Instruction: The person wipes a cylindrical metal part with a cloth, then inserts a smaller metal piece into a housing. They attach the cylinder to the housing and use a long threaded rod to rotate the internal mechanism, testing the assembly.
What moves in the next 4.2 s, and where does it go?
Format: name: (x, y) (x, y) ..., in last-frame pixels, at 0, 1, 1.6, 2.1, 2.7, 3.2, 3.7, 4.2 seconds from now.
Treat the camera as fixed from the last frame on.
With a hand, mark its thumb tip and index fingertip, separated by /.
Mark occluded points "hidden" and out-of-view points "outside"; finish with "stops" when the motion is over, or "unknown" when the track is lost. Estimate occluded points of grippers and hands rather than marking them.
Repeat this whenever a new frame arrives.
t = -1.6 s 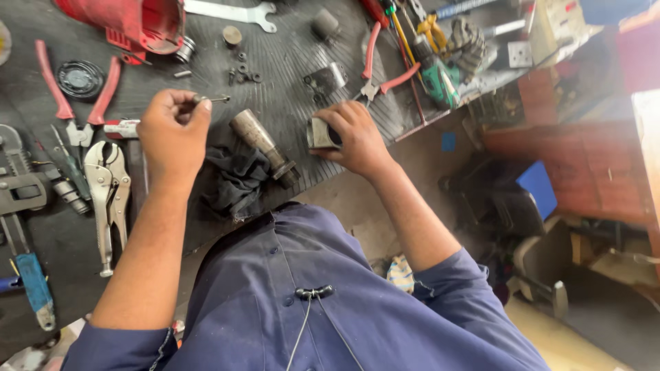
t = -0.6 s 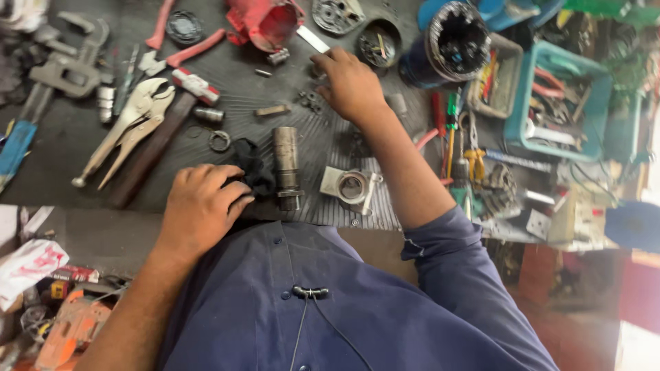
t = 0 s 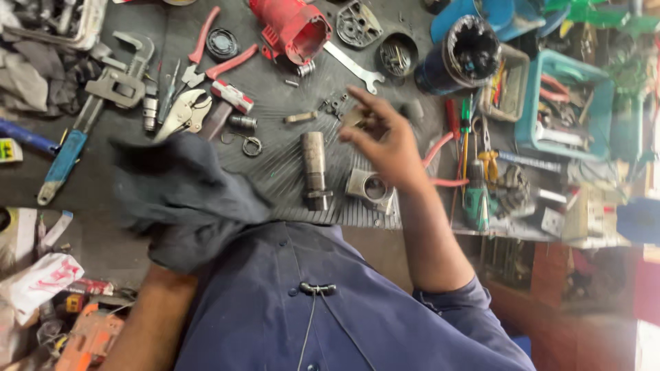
dark cloth rag: (188, 198) (161, 241) (154, 257) (167, 250) (183, 247) (188, 256) (177, 257) (178, 261)
small metal piston: (363, 121) (182, 253) (182, 265) (198, 268) (214, 266) (214, 281) (243, 281) (243, 285)
left hand: (236, 191)/(227, 184) (191, 250)/(189, 247) (182, 258)/(185, 252) (184, 256)/(190, 251) (199, 251)/(201, 246) (205, 263)/(210, 250) (208, 259)/(213, 237) (213, 261)/(209, 238)
right hand: (349, 133)/(349, 93) (187, 258)/(186, 235) (192, 272)/(196, 249) (201, 275)/(208, 253) (228, 250)/(236, 270) (219, 276)/(231, 269) (261, 254)/(248, 291) (264, 258)/(246, 292)

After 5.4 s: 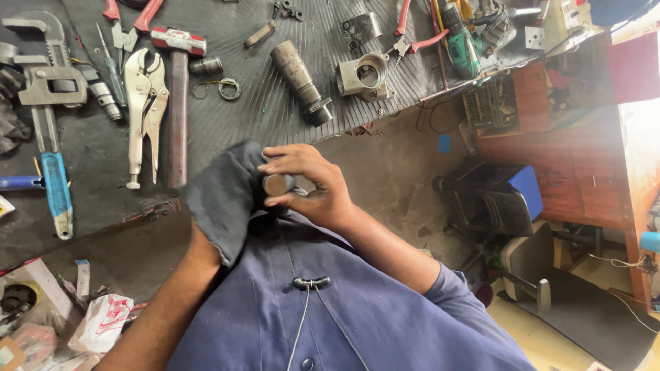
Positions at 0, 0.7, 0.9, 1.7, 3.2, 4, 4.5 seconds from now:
dark cloth rag: (225, 196) (248, 181) (192, 167) (141, 113) stops
small metal piston: (276, 184) (299, 183) (317, 161) (372, 40) (356, 45) (361, 55) (361, 61)
small metal connecting rod: (260, 34) (260, 34) (260, 34) (262, 24) (325, 52) (332, 65) (354, 66)
left hand: (261, 181)/(254, 158) (281, 180)/(278, 159) (202, 166)/(191, 148) (266, 33)/(260, 18) outside (369, 38)/(364, 26) (380, 49)/(380, 36)
right hand: (262, 206)/(268, 169) (291, 197)/(294, 173) (315, 175)/(328, 151) (374, 53)/(373, 18) (368, 36)/(350, 49) (373, 49)/(356, 59) (374, 57)/(358, 65)

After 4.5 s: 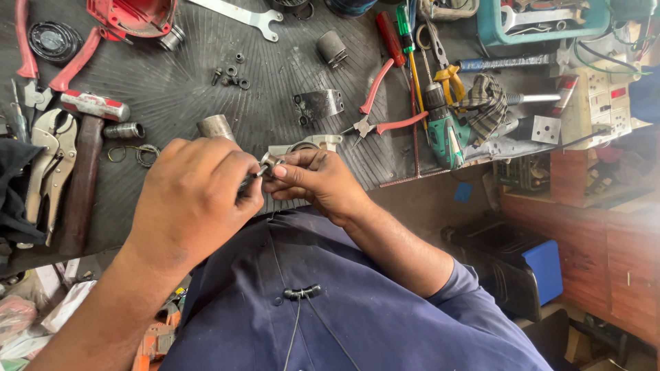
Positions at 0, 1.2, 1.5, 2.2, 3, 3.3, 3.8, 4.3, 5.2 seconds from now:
small metal piston: (269, 167) (265, 190) (264, 192) (271, 184) (253, 181) (238, 178) (233, 203) (258, 181) (289, 196)
small metal connecting rod: (260, 171) (234, 189) (235, 191) (244, 187) (234, 175) (226, 178) (223, 207) (255, 158) (300, 190)
gray metal housing: (306, 147) (306, 147) (306, 147) (306, 147) (306, 147) (306, 147) (306, 147) (308, 164) (328, 178)
left hand: (254, 181)/(246, 172) (236, 198)/(237, 180) (236, 200)/(237, 181) (241, 198)/(244, 184) (228, 182)/(222, 165) (226, 189)/(217, 175) (222, 215)/(212, 206) (244, 149)/(257, 141) (302, 203)/(298, 184)
right hand: (281, 167)/(271, 167) (280, 175)/(261, 187) (273, 183)/(262, 187) (279, 185)/(268, 179) (261, 199)/(255, 172) (258, 200)/(247, 165) (288, 198)/(292, 134) (310, 188)/(319, 158) (339, 203)/(340, 167)

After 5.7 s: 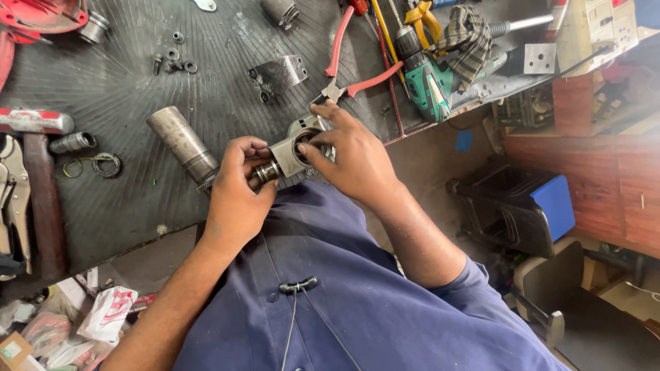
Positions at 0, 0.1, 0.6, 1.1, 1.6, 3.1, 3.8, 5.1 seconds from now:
small metal connecting rod: (283, 159) (285, 157) (295, 148) (296, 151) (304, 159) (303, 157) (297, 150) (293, 155)
gray metal housing: (299, 147) (296, 145) (292, 144) (294, 144) (294, 150) (295, 145) (300, 139) (269, 145)
left hand: (276, 181)/(261, 147) (277, 179)/(257, 147) (270, 177)/(254, 151) (268, 175)/(265, 158) (276, 186)/(270, 175) (265, 166)/(268, 159) (261, 167)/(259, 159) (268, 179)/(255, 152)
right hand: (306, 152)/(311, 145) (302, 153)/(308, 143) (302, 158)/(305, 144) (303, 154)/(306, 142) (293, 192)/(298, 138) (314, 178)/(306, 141) (305, 158)/(308, 133) (298, 181)/(282, 138)

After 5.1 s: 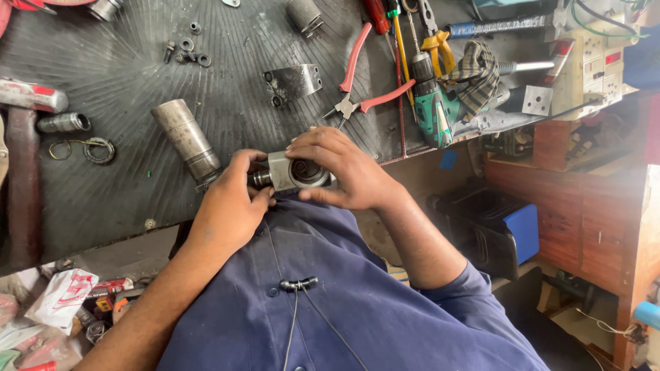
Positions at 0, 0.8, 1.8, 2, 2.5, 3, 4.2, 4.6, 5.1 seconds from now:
dark cloth rag: hidden hidden hidden hidden outside outside (201, 210) (183, 202) (195, 202)
small metal piston: (260, 178) (247, 136) (262, 180) (258, 181) (262, 201) (254, 209) (255, 230) (234, 220) hidden
small metal connecting rod: (300, 169) (289, 149) hidden hidden hidden hidden hidden hidden hidden
gray metal housing: (295, 171) (281, 149) (302, 195) (296, 198) (297, 229) (287, 239) (302, 251) (276, 230) (256, 226)
long steel cylinder sleeve: (188, 143) (188, 143) (216, 170) (215, 174) (189, 174) (189, 174) (221, 214) (204, 207) (208, 207)
left hand: (270, 189)/(260, 160) (186, 174)/(158, 161) (210, 193)/(209, 148) (213, 196)/(211, 154) outside outside (204, 241)/(212, 198) (168, 237)/(181, 192) (169, 243)/(171, 202)
right hand: (303, 197)/(294, 153) (284, 176)/(280, 126) (299, 203)/(291, 168) (293, 206)/(288, 173) (295, 232)/(292, 196) (289, 243)/(287, 205) (302, 250)/(281, 214) (270, 234)/(257, 200) (244, 229)/(236, 192)

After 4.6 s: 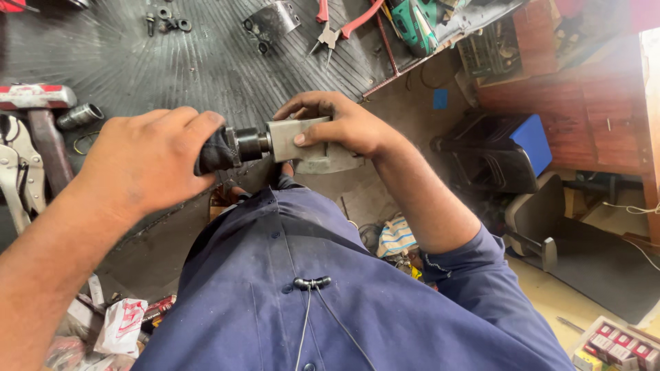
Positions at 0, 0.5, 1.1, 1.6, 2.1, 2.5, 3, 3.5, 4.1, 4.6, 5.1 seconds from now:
dark cloth rag: (211, 153) (219, 150) (208, 51) (112, 76) (93, 88) stops
gray metal housing: (304, 142) (286, 138) (280, 157) (238, 101) (243, 114) (211, 109) (204, 113) (202, 105) (197, 110) (197, 114) (197, 122)
long steel cylinder sleeve: (232, 147) (236, 143) (247, 110) (255, 85) (284, 89) (266, 93) (264, 102) (255, 94) (250, 101) (251, 106) (239, 115)
left hand: (211, 174)/(210, 125) (214, 177)/(205, 133) (226, 123)/(244, 104) (183, 129)/(129, 74) (278, 121)/(243, 77) (250, 126)/(214, 83) (242, 129)/(207, 85) (235, 119)/(199, 74) (233, 119)/(198, 76) (234, 129)/(200, 84) (225, 130)/(199, 92)
right hand: (300, 143)/(278, 122) (277, 138)/(258, 115) (271, 157)/(239, 112) (266, 123)/(240, 68) (263, 127)/(246, 77) (260, 127)/(234, 82) (253, 131)/(228, 86) (245, 125)/(221, 73) (239, 128)/(215, 76) outside outside

